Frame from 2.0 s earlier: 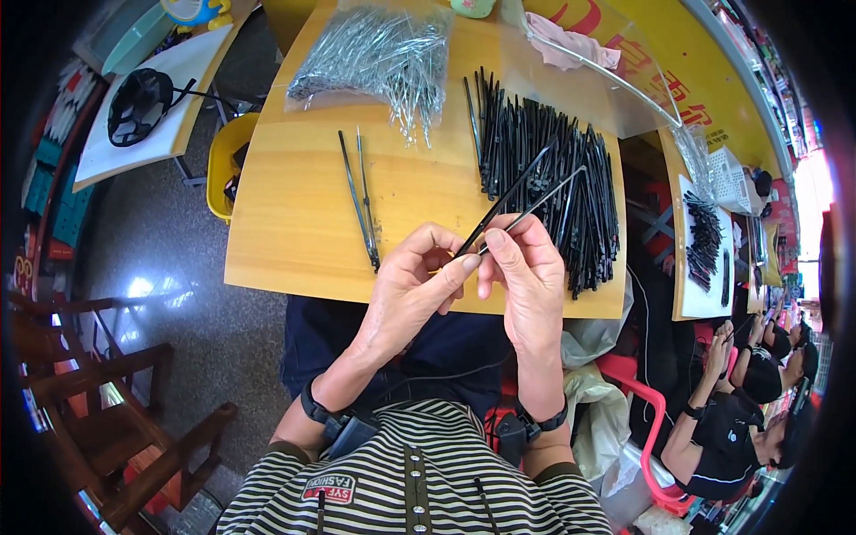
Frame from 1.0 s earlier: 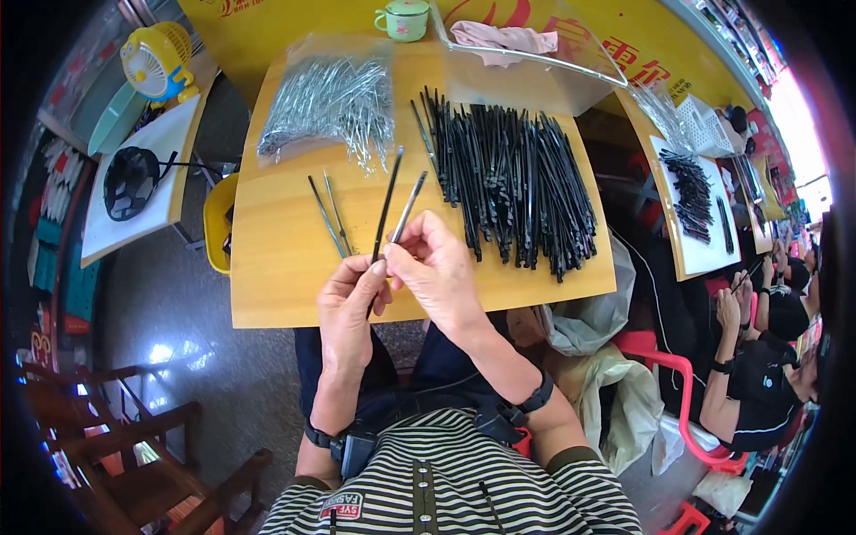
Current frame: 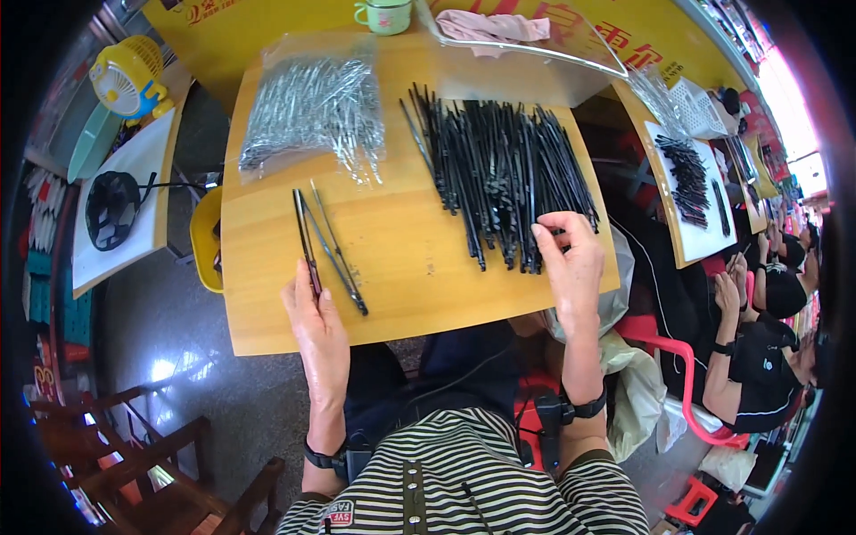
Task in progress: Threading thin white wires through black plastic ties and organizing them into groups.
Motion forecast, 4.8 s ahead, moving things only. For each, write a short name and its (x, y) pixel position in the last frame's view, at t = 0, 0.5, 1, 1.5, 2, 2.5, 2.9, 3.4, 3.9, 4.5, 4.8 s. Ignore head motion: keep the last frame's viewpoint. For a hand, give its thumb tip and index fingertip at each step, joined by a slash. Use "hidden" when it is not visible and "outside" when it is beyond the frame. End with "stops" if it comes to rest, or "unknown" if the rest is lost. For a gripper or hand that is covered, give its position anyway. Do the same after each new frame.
black hinged plastic tie: hidden hidden hidden (536, 208) (542, 204) (510, 220) (413, 204) (328, 233) (318, 244) (324, 232) (338, 226)
thin silvery-white wire: hidden hidden hidden hidden hidden hidden hidden hidden (377, 197) (378, 194) (400, 226)
left hand: (324, 293)/(301, 262) (350, 277)/(310, 245) (381, 290)/(363, 252) (460, 315)/(468, 297) (497, 290)/(507, 281) (515, 267)/(529, 259) (433, 268)/(452, 258) (361, 292)/(377, 275) (355, 309)/(370, 289) (355, 299)/(360, 272) (356, 288)/(351, 263)
right hand: (543, 229)/(549, 222) (520, 254)/(541, 230) (525, 245)/(542, 225) (546, 245)/(545, 223) (548, 248)/(551, 226) (530, 290)/(546, 252) (462, 286)/(474, 231) (371, 196)/(387, 197) (385, 218)/(395, 225) (383, 206)/(386, 213) (415, 249)/(417, 257)

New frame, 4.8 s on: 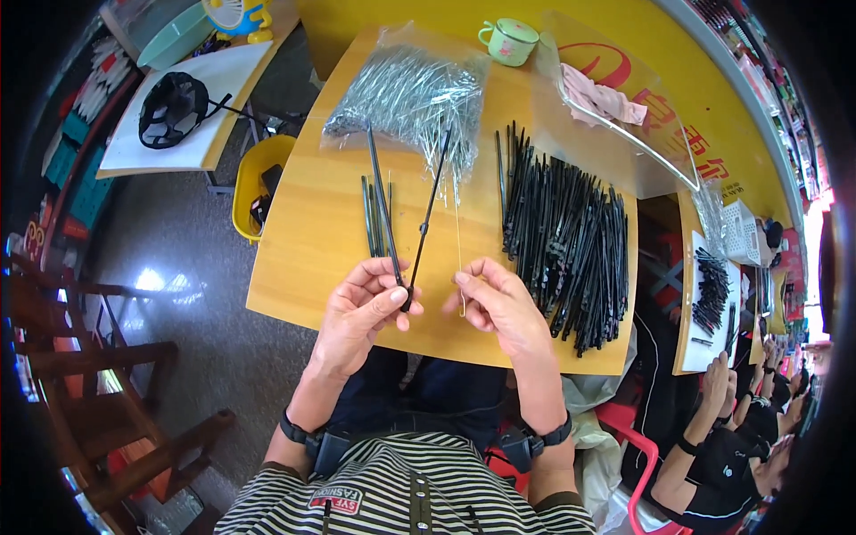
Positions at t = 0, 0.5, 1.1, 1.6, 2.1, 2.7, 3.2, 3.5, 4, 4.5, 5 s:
black hinged plastic tie: (404, 225) (465, 235) (478, 272) (482, 280) (477, 279) (461, 281) (475, 270) (478, 270) (499, 258) (484, 259) (449, 256)
thin silvery-white wire: (459, 247) (540, 229) (515, 247) (506, 254) (499, 254) (518, 247) (504, 228) (521, 250) (535, 258) (506, 250) (460, 239)
left hand: (400, 289)/(401, 265) (447, 299)/(451, 270) (459, 305)/(460, 262) (461, 308)/(464, 266) (458, 310)/(460, 274) (446, 298)/(446, 277) (449, 298)/(454, 299) (447, 305)/(452, 301) (460, 312)/(461, 306) (454, 305)/(456, 301) (417, 294)/(419, 287)
right hand: (464, 274)/(462, 281) (514, 257)/(511, 259) (502, 264)/(495, 266) (502, 267)/(499, 273) (498, 267)/(493, 273) (492, 269)/(490, 273) (507, 285)/(494, 264) (526, 274)/(515, 249) (508, 281)/(505, 270) (475, 292)/(477, 286) (452, 290)/(462, 281)

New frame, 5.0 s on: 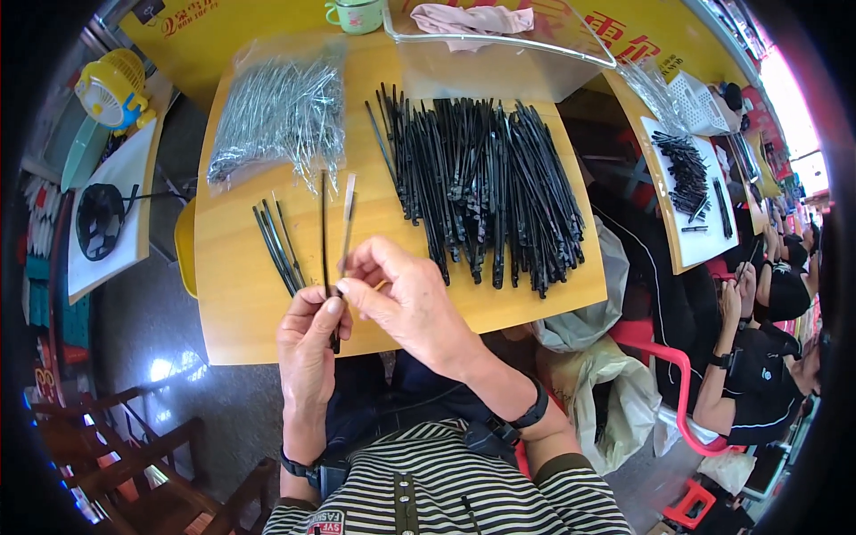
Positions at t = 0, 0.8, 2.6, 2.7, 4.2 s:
black hinged plastic tie: (333, 254) (270, 257) (286, 264) stops
black hinged plastic tie: hidden hidden (338, 239) (340, 238) (390, 305)
left hand: (330, 300)/(332, 293) (298, 303)/(269, 267) (338, 280)/(344, 272) (340, 281)/(346, 273) (367, 323)/(377, 301)
right hand: (351, 286)/(361, 272) (464, 190)/(479, 171) (351, 185)/(363, 178) (349, 184)/(361, 175) (417, 265)/(422, 261)

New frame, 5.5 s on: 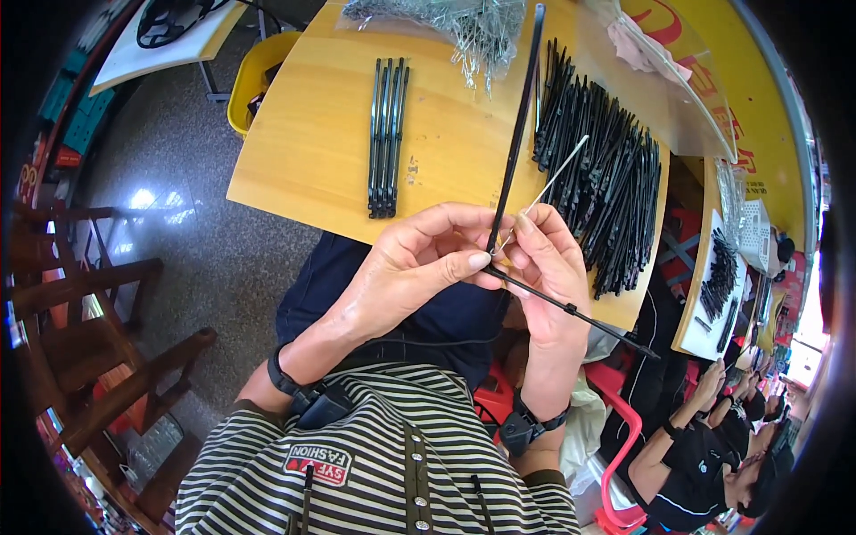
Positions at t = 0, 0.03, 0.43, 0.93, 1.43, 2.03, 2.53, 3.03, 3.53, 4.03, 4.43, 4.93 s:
black hinged plastic tie: (515, 241) (512, 240) (507, 234) (489, 222) (487, 233) (504, 211) (492, 200) (522, 185) (529, 182) (440, 136) (366, 116) (368, 107)
thin silvery-white wire: (542, 193) (547, 190) (527, 202) (560, 183) (569, 201) (579, 221) (584, 214) (586, 207) (576, 187) hidden hidden hidden
left hand: (482, 255)/(499, 219) (482, 254)/(498, 218) (476, 252)/(486, 216) (467, 237)/(472, 213) (464, 227)/(471, 227) (471, 234)/(478, 235) (491, 225)/(495, 229) (504, 236)/(503, 234) (501, 231)/(502, 230) (414, 188)/(417, 169) (352, 171)/(350, 126) (387, 171)/(364, 120)
right hand: (527, 220)/(523, 222) (528, 220)/(524, 223) (523, 219)/(516, 225) (520, 212)/(522, 215) (531, 245)/(522, 197) (564, 224)/(547, 218) (552, 217)/(535, 200) (547, 225)/(544, 216) (527, 212)/(536, 220) (513, 194)/(521, 184) (615, 192)/(627, 187) (601, 190)/(619, 185)

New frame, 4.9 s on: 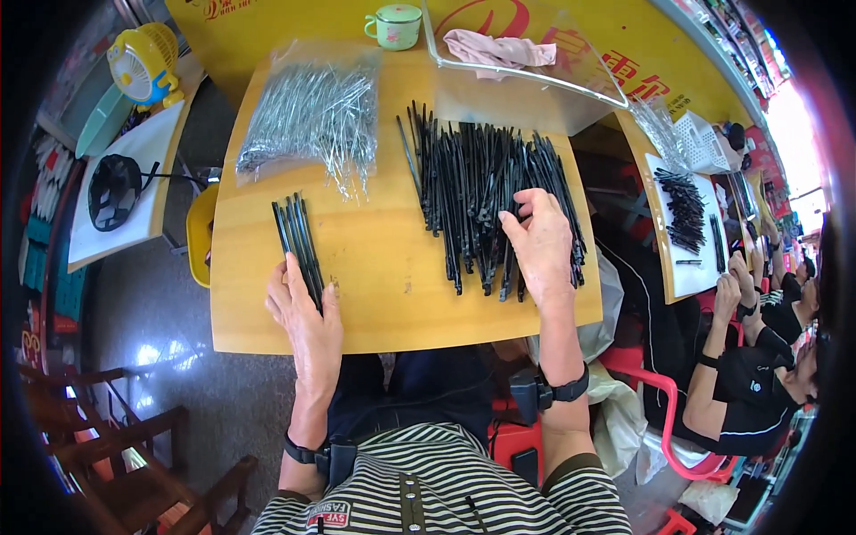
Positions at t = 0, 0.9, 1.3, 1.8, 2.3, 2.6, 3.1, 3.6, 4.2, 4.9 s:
black hinged plastic tie: hidden (513, 226) (495, 272) (378, 237) (310, 227) (304, 218) (323, 218) (325, 231) (312, 235) (316, 236)
left hand: (323, 289)/(288, 257) (348, 290)/(323, 254) (471, 325)/(485, 316) (409, 299)/(415, 295) (341, 278)/(349, 267) (337, 278)/(342, 266) (345, 282)/(350, 272) (346, 293)/(350, 288) (333, 298)/(338, 290) (335, 298)/(341, 293)
right hand: (508, 216)/(524, 201) (509, 279)/(521, 259) (487, 333)/(497, 316) (435, 323)/(434, 299) (374, 194)/(377, 194) (339, 174)/(359, 161) (358, 172)/(378, 157) (384, 162)/(390, 162) (366, 168)/(377, 163) (366, 152)/(375, 156)

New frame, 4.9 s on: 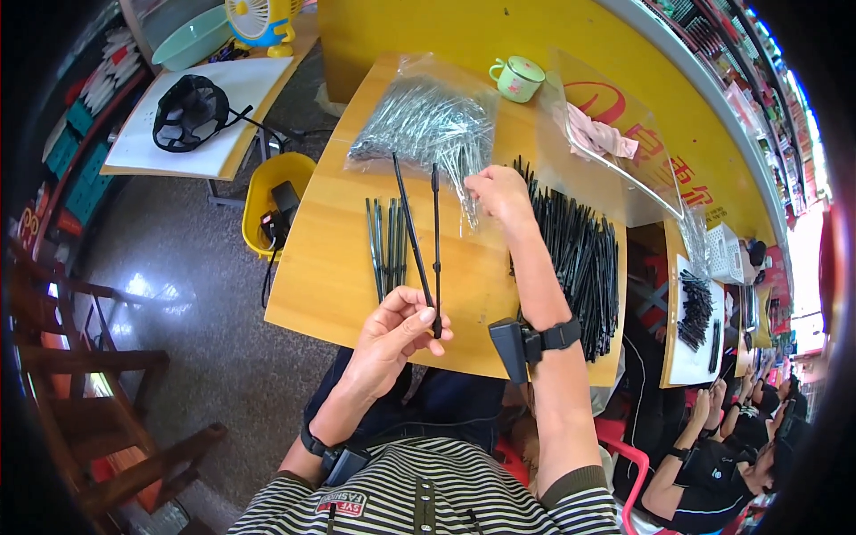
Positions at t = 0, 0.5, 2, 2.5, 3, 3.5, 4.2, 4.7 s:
black hinged plastic tie: (425, 249) (429, 249) (504, 285) (502, 289) (505, 294) (503, 291) (480, 283) (493, 294)
thin silvery-white wire: hidden (472, 184) (549, 274) (526, 294) (523, 286) (519, 288) (542, 289) (531, 271)
left hand: (427, 309)/(431, 306) (428, 313)/(431, 305) (480, 350)/(483, 322) (482, 345)/(481, 312) (479, 348)/(482, 318) (476, 348)/(476, 321) (469, 338)/(466, 314) (470, 338)/(470, 334)
right hand: (469, 185)/(473, 191) (480, 202)/(485, 211) (530, 302)/(528, 302) (521, 316)/(516, 315) (512, 311)/(510, 315) (510, 312)/(509, 318) (510, 310)/(510, 310) (510, 314)/(502, 309)

